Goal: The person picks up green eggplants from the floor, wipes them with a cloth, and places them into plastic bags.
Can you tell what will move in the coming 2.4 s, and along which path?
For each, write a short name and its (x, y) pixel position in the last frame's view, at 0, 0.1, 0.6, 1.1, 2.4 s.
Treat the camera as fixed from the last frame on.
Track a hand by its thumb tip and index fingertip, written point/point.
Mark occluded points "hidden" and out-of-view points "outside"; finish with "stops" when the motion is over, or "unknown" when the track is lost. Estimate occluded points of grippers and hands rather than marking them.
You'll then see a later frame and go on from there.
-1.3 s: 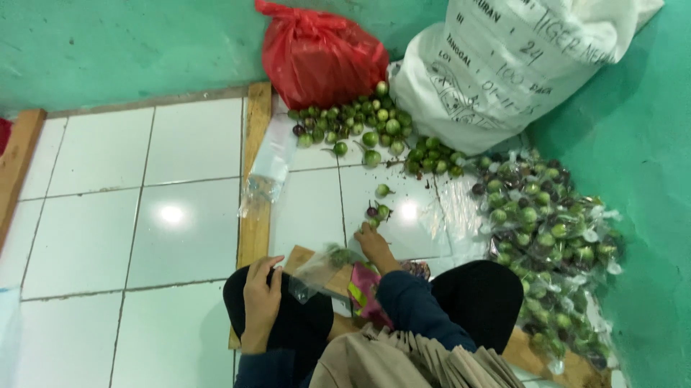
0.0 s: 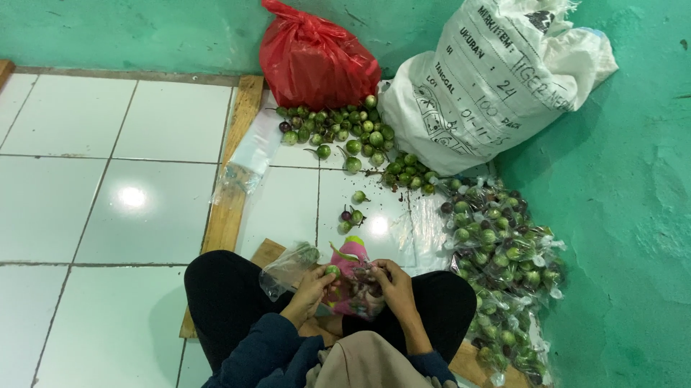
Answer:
pink and yellow patterned cloth: (354, 276) (351, 270) (334, 273) (347, 309) (362, 284)
left hand: (335, 274)/(333, 265) (345, 278)/(345, 269) (349, 286)/(351, 274) (363, 299)/(357, 286) (349, 288)/(349, 283)
right hand: (372, 268)/(370, 265) (367, 279)/(363, 273) (360, 267)/(357, 260) (351, 273)/(348, 278) (343, 281)/(342, 281)

